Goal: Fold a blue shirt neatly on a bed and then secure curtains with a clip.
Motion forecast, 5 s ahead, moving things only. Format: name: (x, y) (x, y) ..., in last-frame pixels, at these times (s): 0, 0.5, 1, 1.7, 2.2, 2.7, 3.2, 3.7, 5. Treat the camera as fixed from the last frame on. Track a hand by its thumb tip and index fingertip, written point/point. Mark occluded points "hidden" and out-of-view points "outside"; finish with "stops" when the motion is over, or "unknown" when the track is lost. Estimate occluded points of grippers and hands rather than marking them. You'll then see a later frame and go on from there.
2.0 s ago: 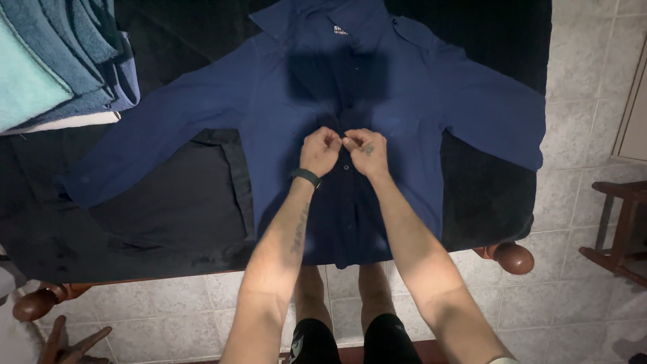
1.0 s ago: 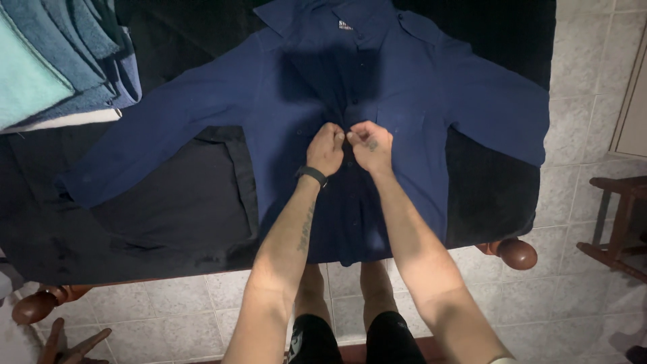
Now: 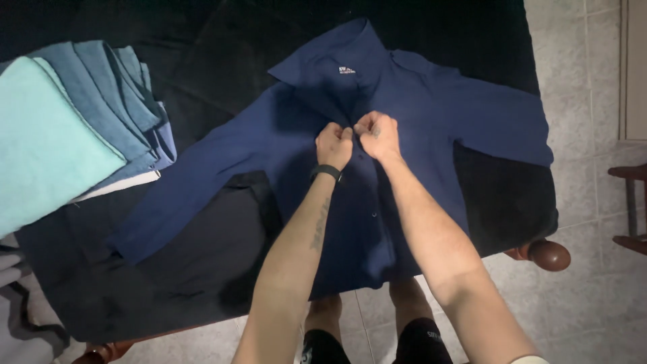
navy blue button-up shirt: (362, 167) (363, 164) (367, 162) (371, 163) stops
left hand: (348, 128)/(343, 133) (353, 133)/(351, 134) (354, 133)/(356, 137) (359, 134)/(353, 131) stops
right hand: (361, 125)/(363, 124) (359, 128)/(360, 128) (366, 130)/(364, 130) (368, 131)/(370, 133) (370, 132)/(370, 132) (371, 129)/(371, 130) (364, 138)/(366, 127) (369, 129)/(371, 125) (371, 130)/(373, 130)

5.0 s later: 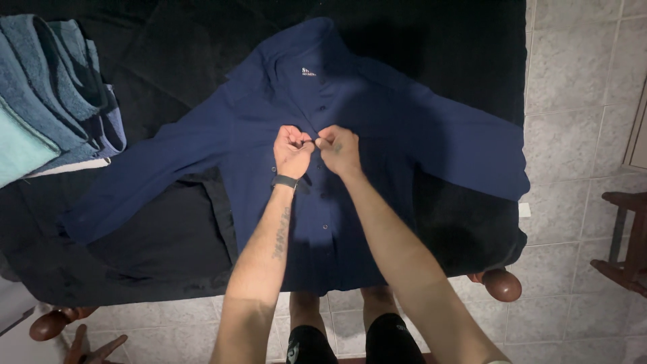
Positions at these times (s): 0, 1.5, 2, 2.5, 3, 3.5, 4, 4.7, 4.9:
left hand: (309, 140)/(300, 135) (312, 103)/(305, 111) (315, 104)/(310, 112) (311, 110)/(310, 109) (314, 104)/(311, 104) (311, 106)/(312, 103) (321, 110)/(316, 106) (318, 107)/(315, 106) (315, 106)/(315, 105)
right hand: (317, 140)/(320, 139) (320, 100)/(320, 100) (323, 101)/(324, 100) (323, 104)/(320, 103) (312, 110)/(318, 103) (320, 105)/(324, 99) stops

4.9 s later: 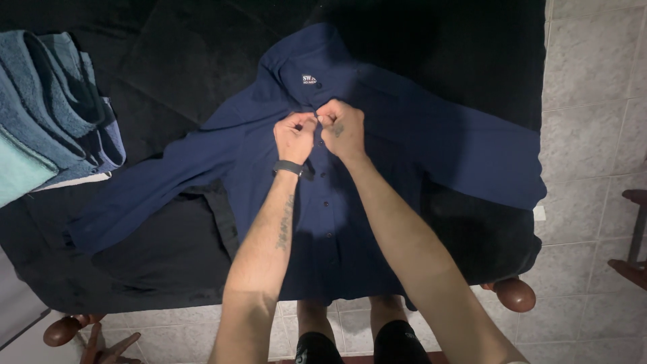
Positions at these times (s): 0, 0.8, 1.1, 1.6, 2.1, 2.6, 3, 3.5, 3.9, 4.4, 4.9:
left hand: (314, 117)/(314, 116) (317, 119)/(315, 115) (316, 118)/(314, 116) (315, 117)/(314, 116) (312, 117)/(311, 117) (300, 91)/(293, 88) (295, 90)/(298, 91) (302, 92)/(305, 88) (305, 99)/(305, 100) (303, 104)/(302, 100) (306, 106)/(303, 99)
right hand: (322, 115)/(322, 112) (323, 114)/(332, 112) (323, 117)/(333, 115) (324, 115)/(336, 114) (324, 106)/(326, 104) (315, 86)/(315, 80) (319, 86)/(318, 83) (313, 82)/(316, 85) (314, 86)/(312, 85) (309, 92)/(307, 91) (311, 96)/(308, 95)

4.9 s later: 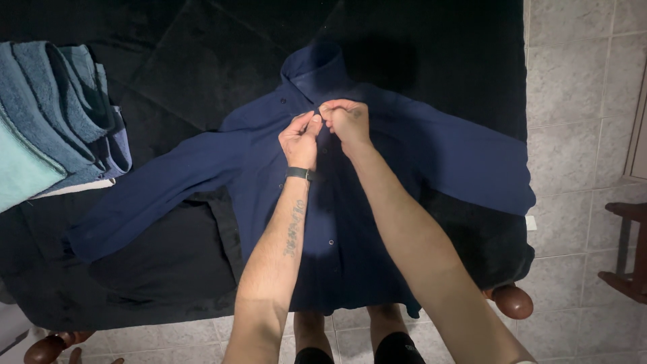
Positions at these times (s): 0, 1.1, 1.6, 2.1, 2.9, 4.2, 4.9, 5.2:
navy blue button-up shirt: (329, 185) (327, 186) (327, 186) (329, 186) (328, 185) (333, 177) (278, 266) (270, 319)
left hand: (318, 118)/(316, 112) (316, 113)/(317, 111) (320, 109)/(319, 108) (319, 107)/(319, 110) (322, 113)/(319, 116) (307, 274)/(304, 265) (356, 234)/(299, 193) (299, 305)/(301, 289)
right hand: (324, 108)/(321, 108) (321, 116)/(323, 104) (325, 113)/(325, 104) (325, 113)/(327, 107) (326, 107)/(326, 105) (510, 130)/(525, 128) outside outside/(348, 361)

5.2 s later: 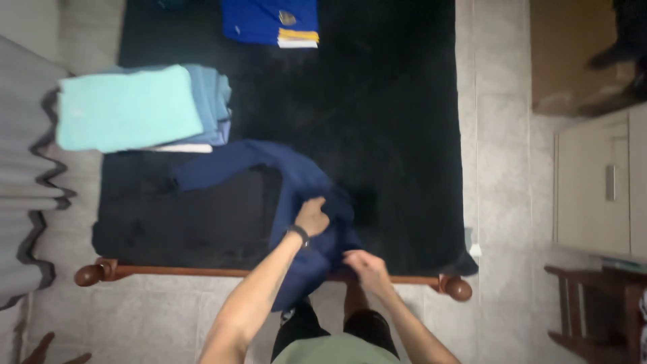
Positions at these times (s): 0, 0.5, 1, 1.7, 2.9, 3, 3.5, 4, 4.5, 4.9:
navy blue button-up shirt: (308, 217) (359, 240) (396, 160) (389, 141) (376, 207) (368, 241) (349, 161) (358, 87) (366, 105) (364, 108)
left hand: (327, 209)/(328, 205) outside/(383, 299) (257, 257)/(241, 243) (294, 126)/(283, 135) (147, 263)/(147, 254) (118, 297)/(115, 291) (235, 61)/(220, 41) (299, 197)/(289, 186) (313, 134)/(309, 140) (314, 123)/(313, 131)
right hand: (347, 261)/(346, 255) (366, 233)/(364, 218) (531, 246)/(532, 229) (533, 219)/(557, 196) (621, 319)/(635, 295) (609, 349)/(626, 329) (471, 77)/(490, 60) (392, 188)/(405, 182) (425, 142)/(407, 147) (456, 110)/(456, 119)

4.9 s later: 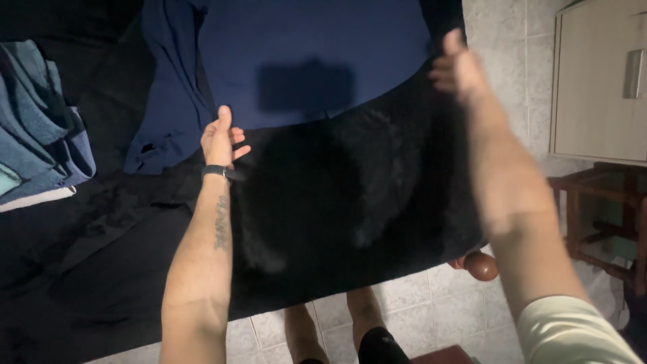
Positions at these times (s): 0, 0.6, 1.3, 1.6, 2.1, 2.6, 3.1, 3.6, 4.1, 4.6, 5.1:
navy blue button-up shirt: (303, 56) (304, 80) (323, 175) (314, 185) (290, 196) (259, 210) (280, 198) (259, 181) (293, 169) (293, 175) (310, 191)
left hand: (225, 109)/(230, 121) (225, 173)/(221, 160) (255, 315)/(254, 320) (163, 231)/(130, 221) outside outside (7, 302)/outside outside (249, 302)/(232, 298) (230, 316)/(230, 323) (265, 286)/(262, 279)
right hand: (457, 33)/(452, 45) (409, 126)/(415, 109) (406, 299)/(412, 293) (365, 246)/(375, 246) (267, 196)/(272, 160) (224, 156)/(228, 115) (231, 111)/(223, 89) (205, 124)/(201, 91) (387, 240)/(402, 234) (406, 260)/(412, 261) (420, 280)/(421, 283)

